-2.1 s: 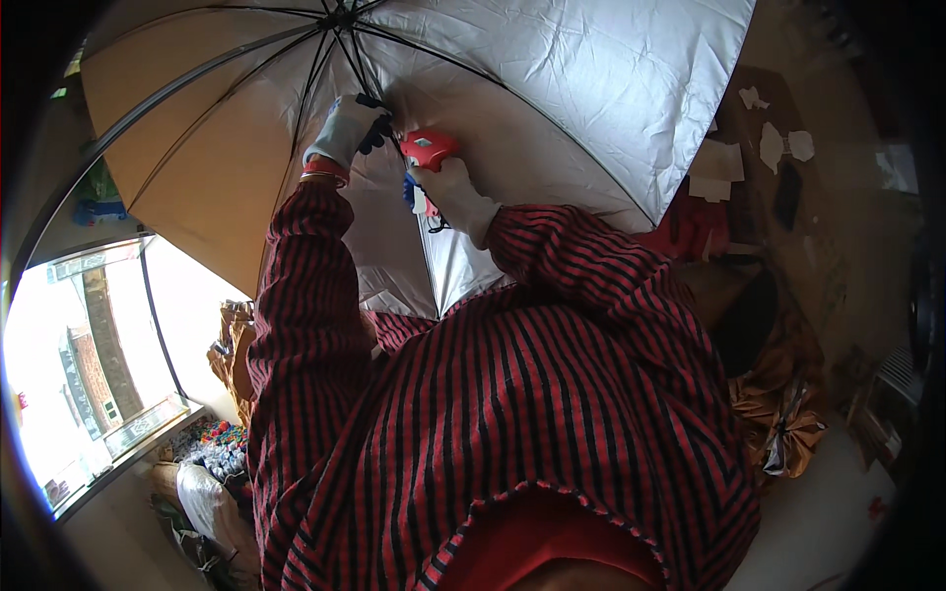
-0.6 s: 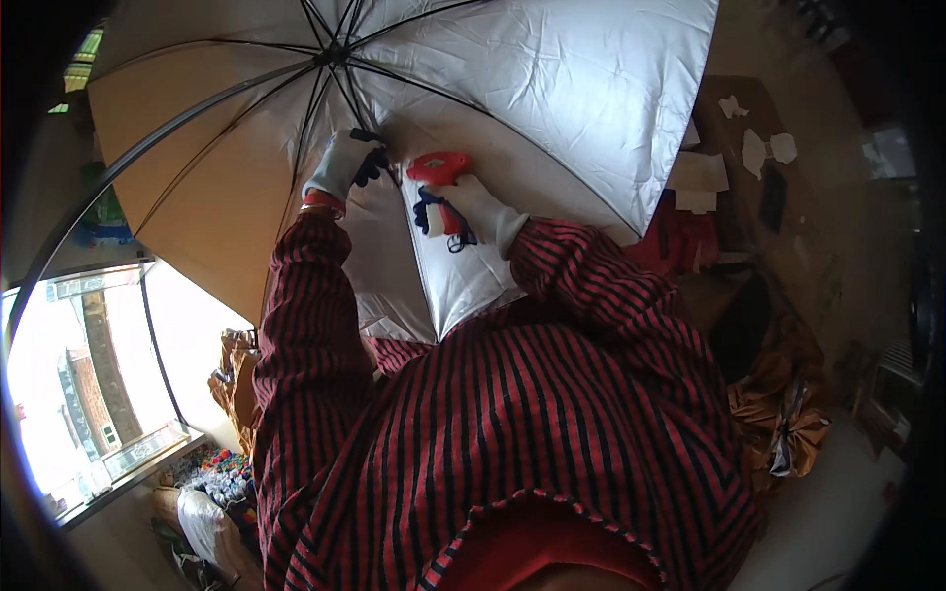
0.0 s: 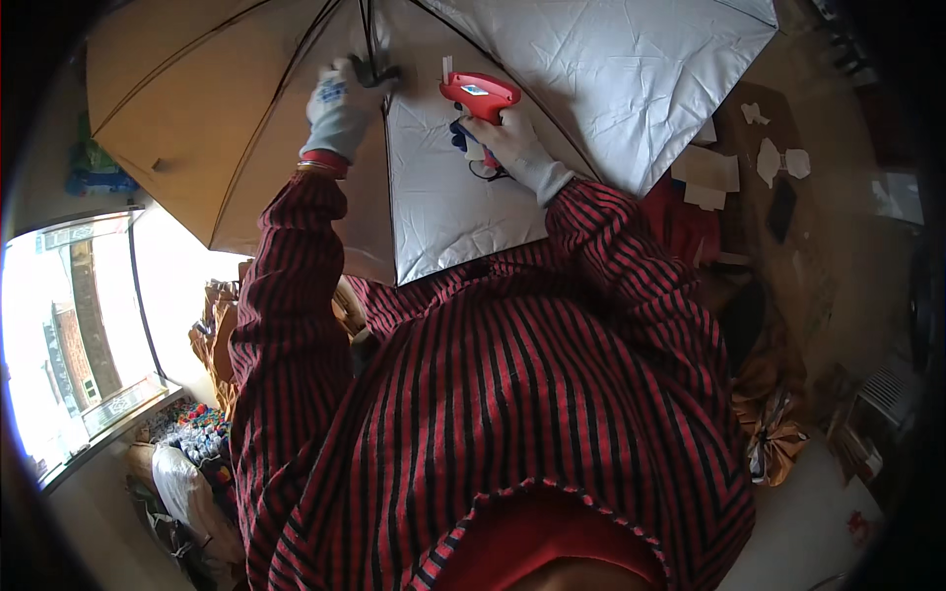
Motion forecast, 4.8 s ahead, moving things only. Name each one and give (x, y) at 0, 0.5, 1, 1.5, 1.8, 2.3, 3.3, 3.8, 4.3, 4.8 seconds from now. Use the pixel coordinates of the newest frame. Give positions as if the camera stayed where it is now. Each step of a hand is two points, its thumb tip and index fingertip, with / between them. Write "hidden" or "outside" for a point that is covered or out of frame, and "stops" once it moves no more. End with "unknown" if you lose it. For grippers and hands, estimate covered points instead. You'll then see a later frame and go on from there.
red tagging gun: (480, 98) (506, 103) (770, 152) (686, 258) (675, 230) hidden hidden hidden hidden hidden
brown umbrella with silver lining: (387, 52) (395, 24) (377, 26) (284, 33) (118, 151) (120, 181) (145, 290) (208, 249) (266, 210) (290, 223)
left hand: (375, 75)/(339, 65) (381, 36)/(364, 47) outside (230, 16)/(247, 14) (84, 157)/(94, 148) (98, 180)/(114, 156) (176, 212)/(186, 207) (247, 198)/(269, 178) (283, 283)/(281, 267) (295, 234)/(292, 235)
right hand: (466, 120)/(469, 113) (492, 124)/(489, 116) (756, 142)/(752, 143) (648, 242)/(666, 231) (636, 215)/(656, 209) (541, 96)/(521, 94) (390, 257)/(385, 258) (385, 229)/(380, 230) (499, 187)/(490, 191) (551, 115)/(523, 96)

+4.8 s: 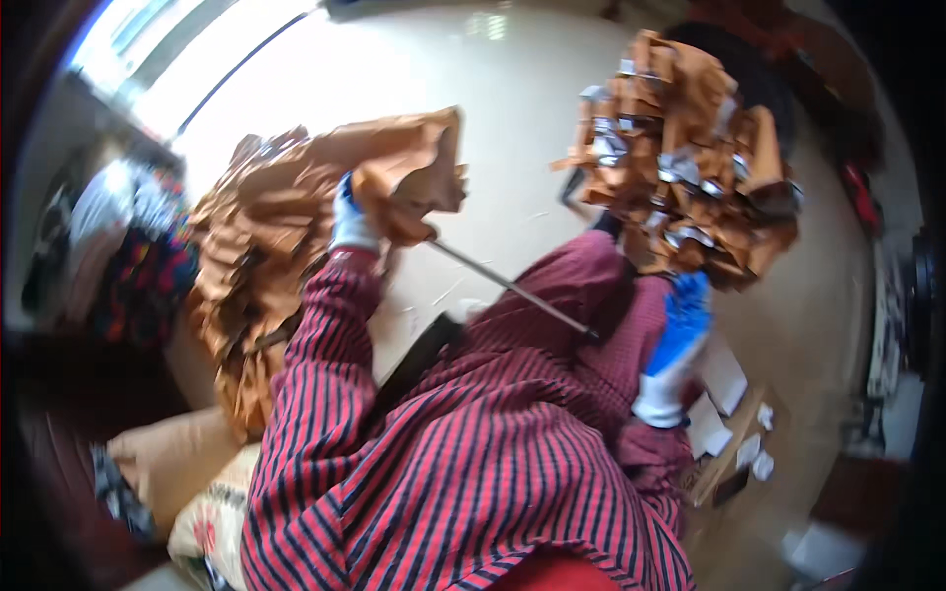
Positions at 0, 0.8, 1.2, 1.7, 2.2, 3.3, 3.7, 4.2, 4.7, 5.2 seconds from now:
brown umbrella with silver lining: (396, 170) (304, 170) (339, 189) (339, 189) hidden hidden hidden hidden hidden hidden
brown umbrella with silver lining: hidden (785, 169) (773, 154) (765, 219) (651, 259) (561, 107) (505, 68) (389, 10) (375, 22) outside
left hand: (386, 183)/(380, 181) (256, 188)/(279, 175) (450, 168)/(456, 163) (703, 248)/(708, 197) (459, 130)/(462, 106) (602, 217)/(612, 176) (527, 102)/(540, 102) (407, 58)/(433, 64) (409, 48)/(442, 59) outside
right hand: (708, 309)/(693, 273) (679, 210)/(721, 198) (775, 155)/(782, 164) unknown

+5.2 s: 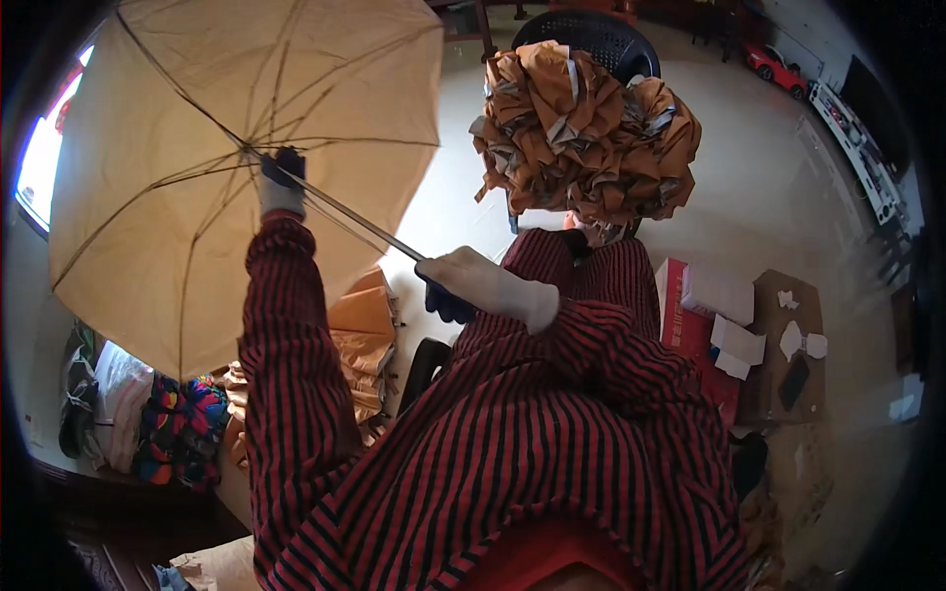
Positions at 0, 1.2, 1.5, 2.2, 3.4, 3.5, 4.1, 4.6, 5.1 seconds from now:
red tagging gun: hidden hidden hidden hidden hidden hidden (677, 386) (673, 371) (675, 408)
brown umbrella with silver lining: (248, 152) (357, 88) (530, 118) (548, 136) (542, 141) (567, 144) (537, 151) (534, 144) (534, 153)
left hand: (266, 153)/(289, 143) (355, 72)/(355, 72) (519, 103)/(519, 109) (521, 137)/(530, 150) (522, 256)/(512, 230) (536, 254)/(527, 228) (517, 246)/(508, 229) (509, 247)/(501, 228) (509, 246)/(498, 233)
right hand: (422, 258)/(437, 301) (481, 220)/(490, 184) (571, 232)/(588, 201) (602, 233)/(604, 220) (662, 155)/(659, 151) (677, 169)/(679, 166) (773, 326)/(768, 327) (672, 378)/(682, 383) (688, 413)/(687, 413)

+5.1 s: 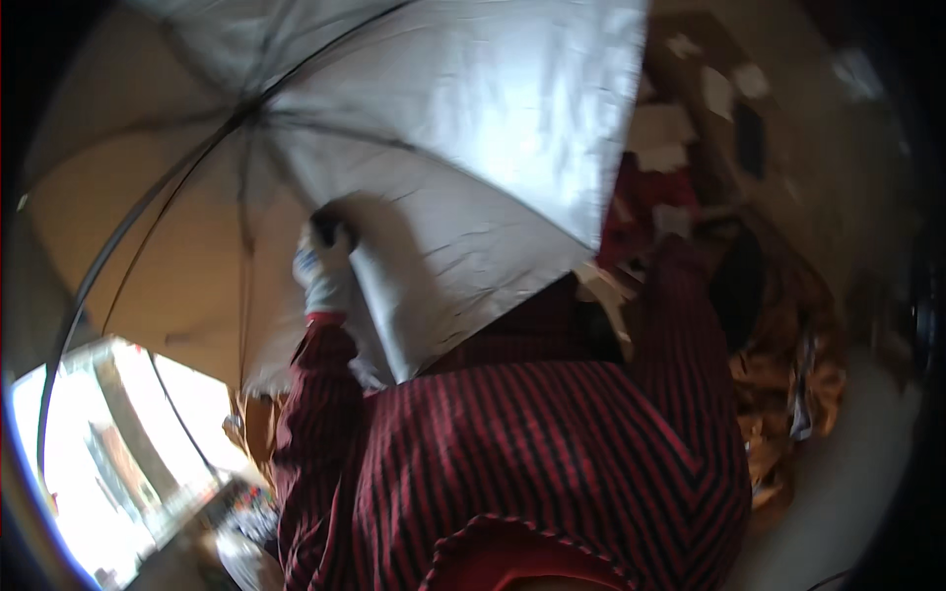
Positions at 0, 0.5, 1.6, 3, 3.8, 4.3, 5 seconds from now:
red tagging gun: (639, 225) (698, 107) (334, 173) (336, 170) (326, 168) (319, 175) (328, 147)
brown umbrella with silver lining: (273, 126) (282, 126) (271, 134) (269, 139) (270, 130) (279, 95) (256, 121)
left hand: (332, 230)/(314, 226) (344, 215)/(332, 216) (308, 201)/(306, 195) (304, 205)/(308, 201) (309, 198)/(305, 198) (234, 163)/(228, 160) (315, 180)/(298, 173)
right hand: (656, 217)/(655, 217) (675, 99)/(679, 93) (327, 193)/(329, 197) (334, 189)/(328, 196) (321, 179)/(320, 194) (322, 185)/(304, 195) (323, 167)/(331, 171)

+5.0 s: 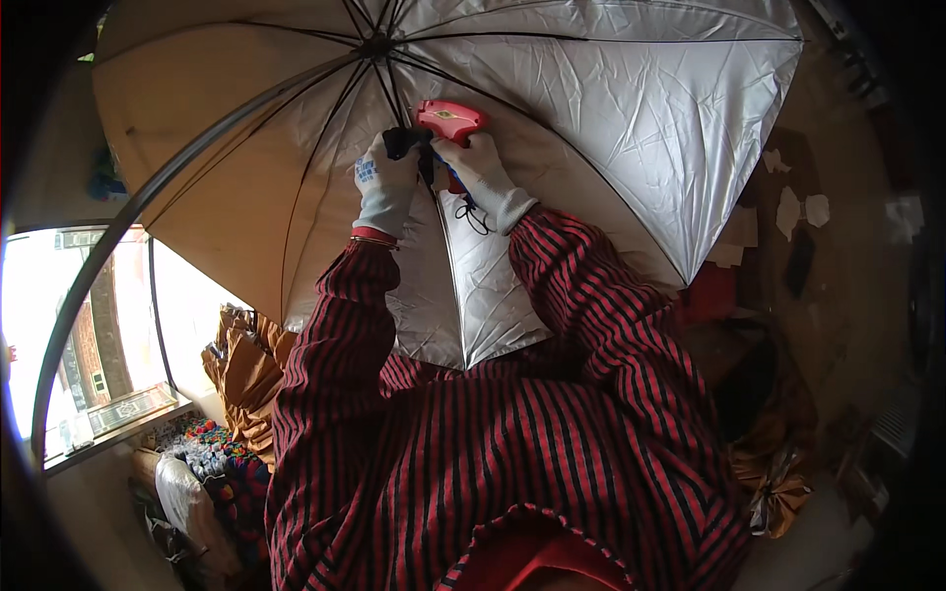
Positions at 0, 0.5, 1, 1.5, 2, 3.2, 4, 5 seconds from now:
red tagging gun: (449, 121) (444, 135) (445, 129) (442, 128) (438, 126) (484, 153) (487, 146) (462, 155)
brown umbrella with silver lining: (384, 66) (378, 75) (374, 75) (374, 80) (373, 78) (388, 74) (408, 86) (423, 85)
left hand: (418, 146)/(403, 133) (406, 154)/(403, 147) (403, 155)/(404, 157) (404, 159)/(405, 157) (409, 159)/(409, 162) (432, 178)/(410, 164) (423, 196)/(409, 183) (422, 164)/(419, 162)
right hand: (436, 136)/(440, 143) (432, 154)/(431, 147) (444, 149)/(431, 151) (426, 166)/(417, 164) (423, 150)/(421, 158) (462, 168)/(469, 159) (469, 156)/(470, 145) (449, 171)/(446, 181)

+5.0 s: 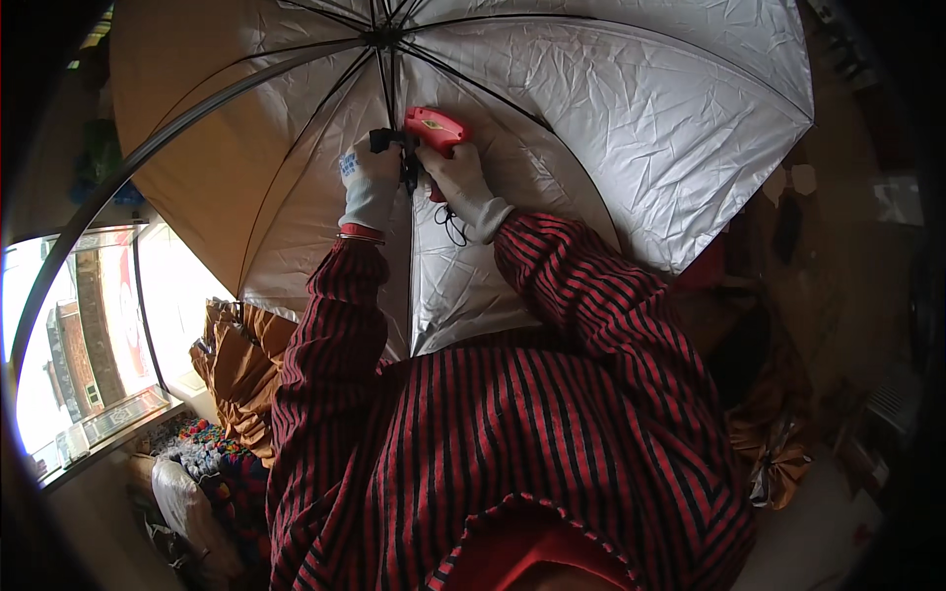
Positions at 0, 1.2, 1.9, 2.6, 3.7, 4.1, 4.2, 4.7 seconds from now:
red tagging gun: (436, 130) (442, 127) (440, 126) (416, 121) (418, 122) stops
brown umbrella with silver lining: (392, 59) (386, 62) (388, 59) (365, 50) (364, 51) (361, 52) stops
left hand: (394, 142)/(391, 139) (390, 144)/(390, 142) (390, 142)/(394, 141) (324, 109)/(314, 97) (378, 137)/(376, 134) (374, 139)/(373, 136) stops
right hand: (422, 147)/(420, 158) (437, 141)/(423, 142) (428, 142)/(414, 148) (414, 131)/(394, 137) (407, 139)/(408, 135) (421, 133)/(408, 129) (423, 141)/(412, 140) (416, 131)/(404, 144)

